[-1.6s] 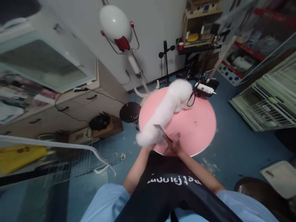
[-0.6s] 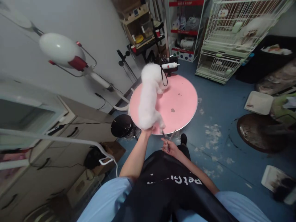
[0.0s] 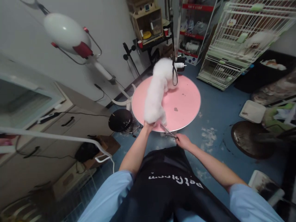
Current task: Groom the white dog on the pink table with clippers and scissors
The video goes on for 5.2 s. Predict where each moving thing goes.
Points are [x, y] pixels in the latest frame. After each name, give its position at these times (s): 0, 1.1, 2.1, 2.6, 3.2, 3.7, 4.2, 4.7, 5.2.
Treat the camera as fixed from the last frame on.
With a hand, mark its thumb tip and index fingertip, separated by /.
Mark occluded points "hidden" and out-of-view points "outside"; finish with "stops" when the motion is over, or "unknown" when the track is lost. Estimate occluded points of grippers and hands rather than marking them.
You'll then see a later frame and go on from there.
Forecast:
curved grooming scissors: [171, 134] hidden [167, 119] [166, 121] [167, 124] [168, 123] [169, 125] [172, 126] [172, 125]
purple metal grooming comb: [169, 135] [178, 116] stops
left hand: [149, 113]/[152, 110] [155, 109]/[154, 106] [157, 108]/[158, 105] [158, 108]/[158, 105] [158, 108]/[159, 106] [158, 109]/[158, 108] [158, 109]/[158, 108] [157, 110]/[157, 110] [156, 112]/[156, 111]

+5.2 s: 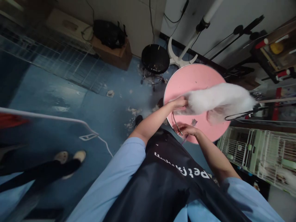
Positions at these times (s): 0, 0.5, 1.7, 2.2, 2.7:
curved grooming scissors: [177, 125] [172, 124] [176, 117] [175, 118] [172, 118]
fluffy white dog: [218, 99] [219, 99] [222, 93] stops
right hand: [180, 135]/[176, 131] [171, 131]/[169, 126] [172, 121]/[171, 117] [173, 120]/[173, 116] [169, 122]/[168, 119]

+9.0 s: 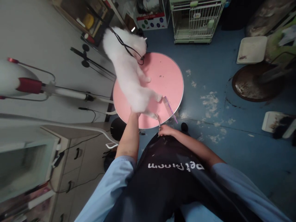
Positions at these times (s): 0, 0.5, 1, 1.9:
fluffy white dog: hidden hidden [131, 72] [123, 73]
right hand: [160, 135]/[160, 132] [161, 136]/[162, 133] [158, 136]/[160, 133] [159, 132]/[156, 127]

